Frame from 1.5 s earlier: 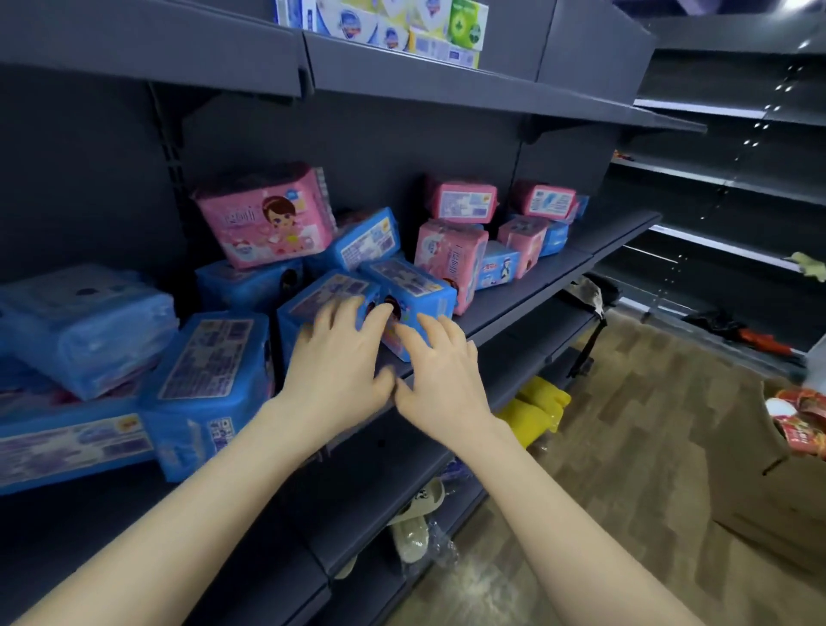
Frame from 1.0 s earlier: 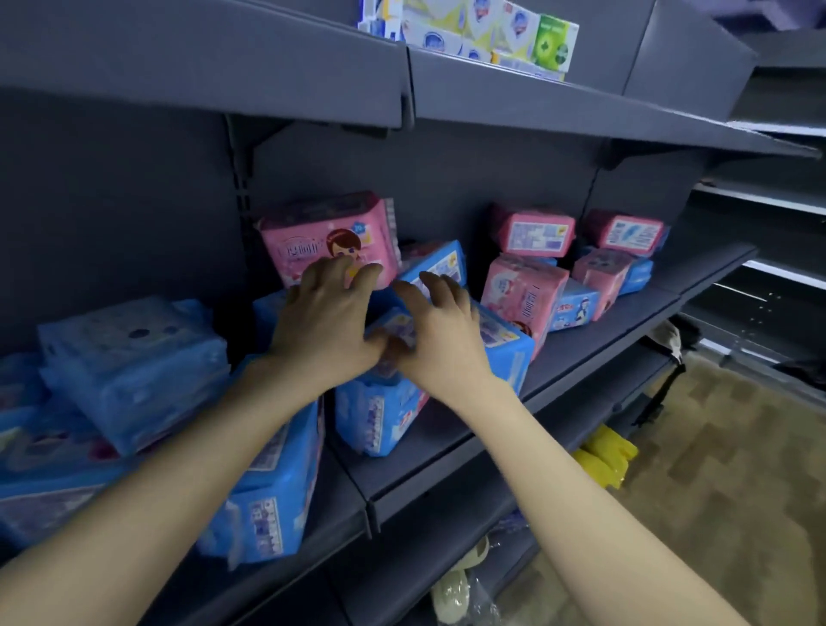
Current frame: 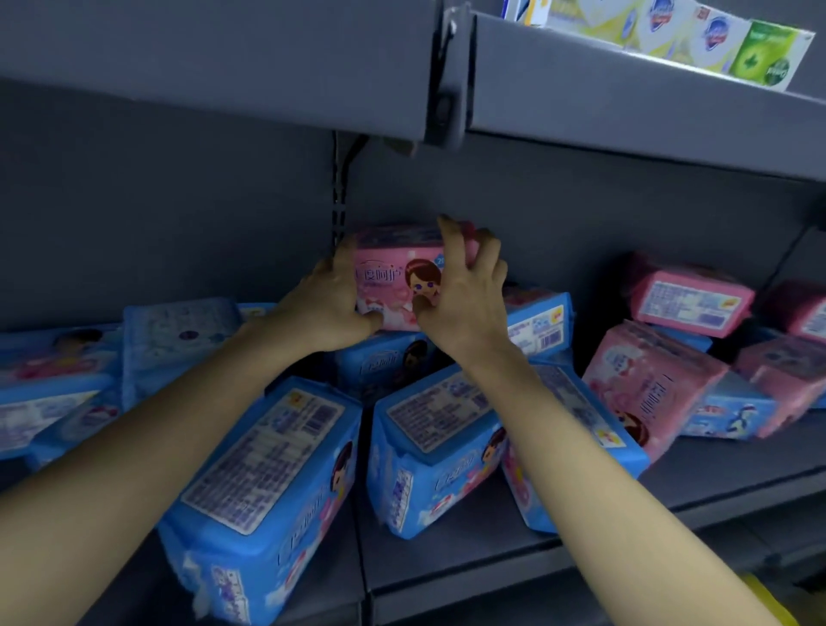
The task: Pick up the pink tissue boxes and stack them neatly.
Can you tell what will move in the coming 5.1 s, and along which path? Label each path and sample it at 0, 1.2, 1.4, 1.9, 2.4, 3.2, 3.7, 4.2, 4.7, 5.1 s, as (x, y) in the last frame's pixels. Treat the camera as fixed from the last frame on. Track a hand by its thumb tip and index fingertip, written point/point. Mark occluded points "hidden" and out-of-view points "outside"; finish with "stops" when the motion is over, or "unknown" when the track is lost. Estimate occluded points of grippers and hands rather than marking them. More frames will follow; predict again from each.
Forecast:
pink tissue pack with cartoon girl: (410, 275) (405, 276) (409, 278) (406, 268) (387, 320) (46, 471) outside outside outside outside
left hand: (383, 314)/(360, 230) (385, 311)/(365, 250) (381, 302)/(353, 242) (392, 279)/(338, 189) (395, 408)/(349, 289) outside unknown
right hand: (421, 297)/(441, 212) (424, 300)/(476, 217) (423, 299)/(480, 224) (435, 329)/(495, 283) (448, 374)/(497, 294) (71, 538)/(49, 383) outside unknown

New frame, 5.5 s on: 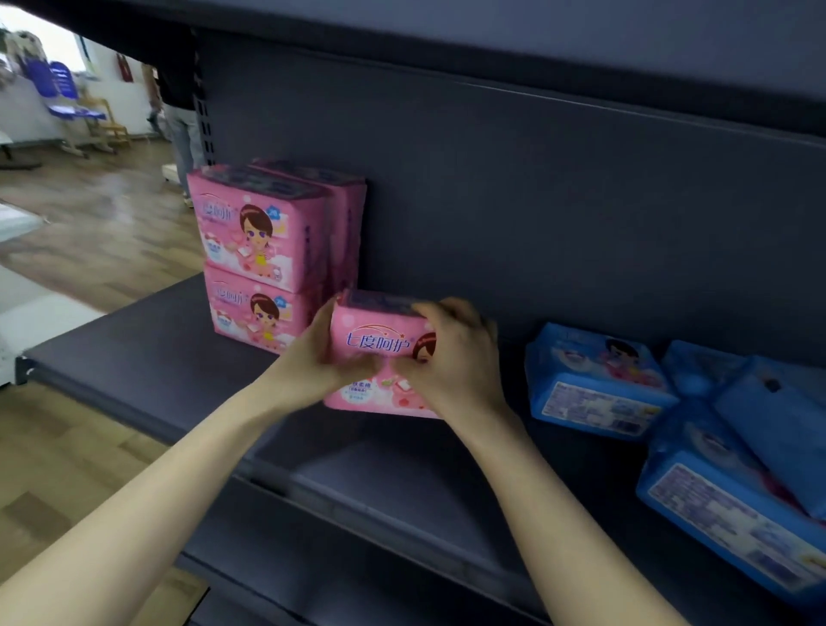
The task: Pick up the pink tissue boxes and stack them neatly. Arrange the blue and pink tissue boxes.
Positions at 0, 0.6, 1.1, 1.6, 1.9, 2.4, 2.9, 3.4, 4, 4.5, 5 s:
pink tissue pack with cartoon girl: (390, 355) (424, 339) (419, 315) (414, 312) (409, 310) (410, 312) (410, 314) (410, 314) hidden hidden hidden
left hand: (387, 366)/(368, 303) (381, 334)/(374, 267) (348, 350)/(381, 303) (342, 357)/(374, 299) (339, 353)/(367, 298) (347, 338)/(370, 297) (428, 334)/(450, 287) (720, 460)/(782, 393) outside outside outside
right hand: (395, 356)/(406, 301) (423, 349)/(424, 305) (418, 306)/(418, 271) (412, 307)/(413, 270) (407, 301)/(406, 268) (406, 303)/(406, 269) (451, 344)/(465, 295) (800, 480)/(819, 410) outside outside outside

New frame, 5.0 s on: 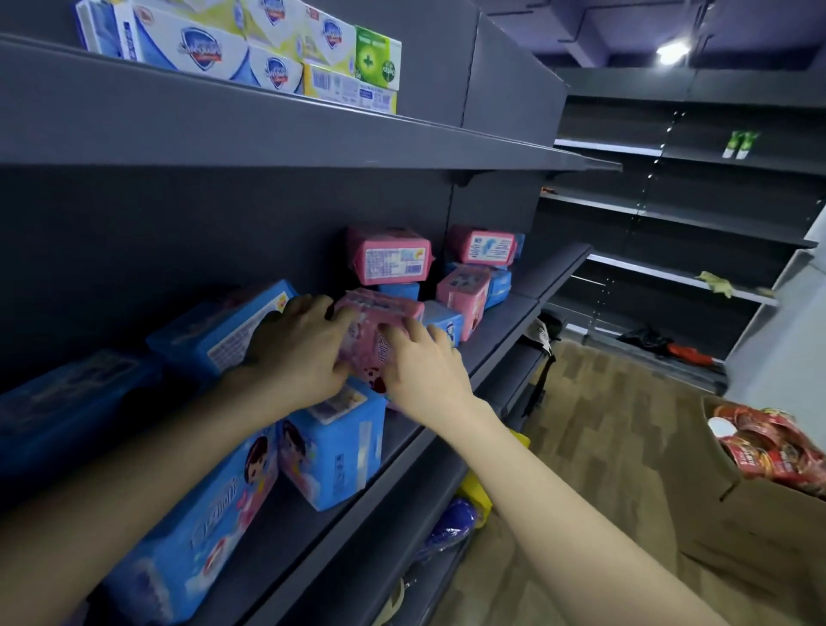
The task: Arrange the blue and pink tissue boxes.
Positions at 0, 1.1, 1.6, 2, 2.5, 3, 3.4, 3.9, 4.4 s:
light pink tissue pack with cartoon girl: (377, 332) (376, 347) (398, 329) (414, 328) (408, 305) (410, 295) (382, 293) (400, 291) (384, 314)
left hand: (351, 351)/(353, 299) (346, 334)/(329, 294) (416, 354)/(370, 292) (446, 361)/(391, 292) (439, 315)/(380, 295) (386, 270)/(404, 301) (410, 273)/(406, 298) (399, 299)/(310, 261) (387, 330)/(338, 275)
right hand: (390, 365)/(386, 325) (367, 332)/(363, 289) (386, 295)/(388, 286) (407, 294)/(396, 288) (427, 257)/(425, 255) (435, 253)/(425, 274) (405, 316)/(399, 244) (419, 299)/(423, 259) (411, 314)/(404, 271)

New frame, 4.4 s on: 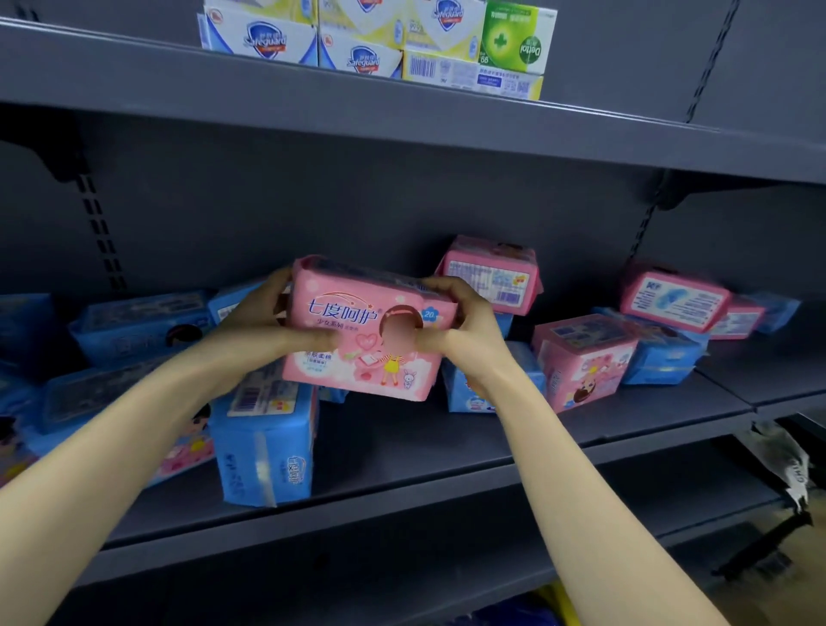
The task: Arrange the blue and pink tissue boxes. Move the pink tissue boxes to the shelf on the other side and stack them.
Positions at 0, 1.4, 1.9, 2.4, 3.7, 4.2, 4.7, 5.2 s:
light pink tissue pack with cartoon girl: (369, 329) outside hidden hidden hidden outside outside outside
left hand: (350, 347)/(330, 271) (9, 419)/outside unknown
right hand: (400, 340)/(414, 286) (26, 364)/(73, 296) outside unknown

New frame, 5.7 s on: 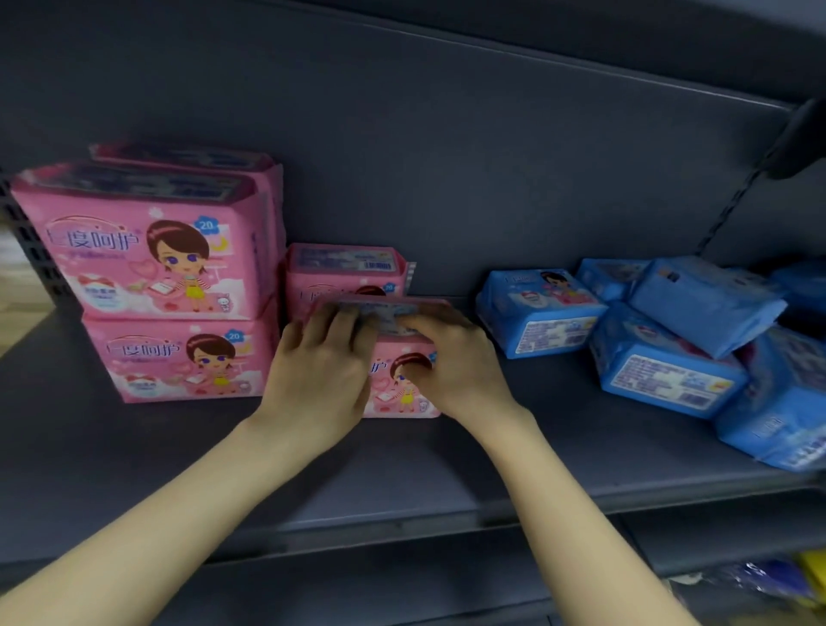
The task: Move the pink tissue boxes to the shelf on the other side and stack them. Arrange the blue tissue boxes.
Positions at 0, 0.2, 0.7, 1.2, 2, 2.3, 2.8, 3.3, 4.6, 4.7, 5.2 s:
light pink tissue pack with cartoon girl: (381, 358) (365, 350) (346, 337) (344, 334) (344, 337) (370, 341) (483, 357) hidden hidden hidden hidden
left hand: (342, 399)/(354, 334) (326, 390)/(342, 329) (307, 371)/(322, 314) (307, 373)/(323, 313) (295, 382)/(307, 321) (373, 343)/(373, 281) (689, 368)/(702, 305) outside outside outside outside
right hand: (400, 359)/(392, 313) (389, 349)/(382, 308) (372, 339)/(369, 300) (372, 339)/(368, 299) (374, 332)/(367, 284) (400, 340)/(399, 289) (711, 354)/(711, 307) outside outside outside outside

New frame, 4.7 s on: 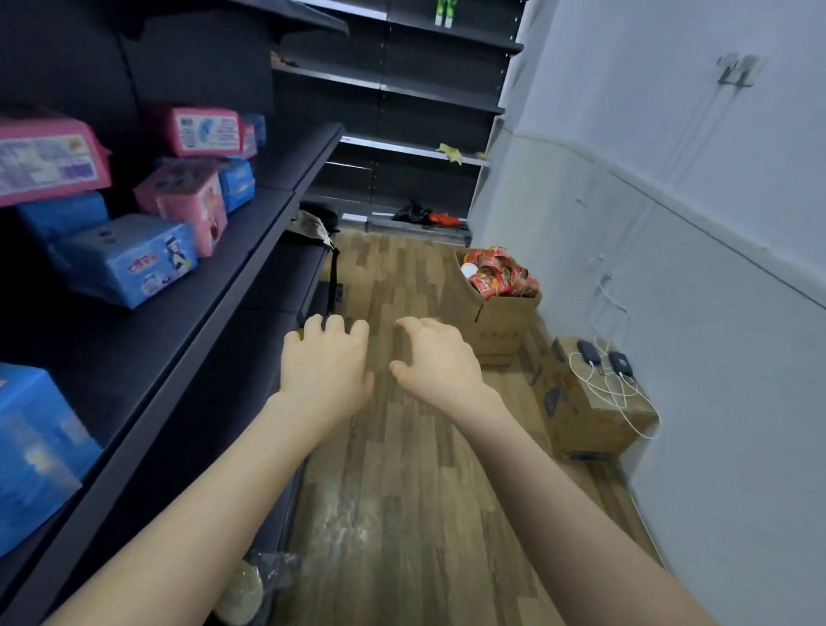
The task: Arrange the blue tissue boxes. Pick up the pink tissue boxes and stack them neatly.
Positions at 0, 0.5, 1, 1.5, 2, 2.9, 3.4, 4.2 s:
pink tissue pack with white label: (45, 159) (45, 159) (45, 159) (45, 159) (45, 159) (28, 145) (30, 145) (6, 131)
left hand: (376, 359)/(360, 315) (366, 281)/(355, 253) (315, 267)/(294, 242) (220, 240)/(191, 217) (135, 217)/(97, 187) (4, 143)/outside outside outside
right hand: (395, 359)/(400, 322) (368, 277)/(361, 252) (310, 270)/(296, 245) (217, 236)/(200, 224) (116, 205)/(87, 168) (93, 180)/(37, 113) (102, 180)/(61, 123) (86, 150)/(69, 129)

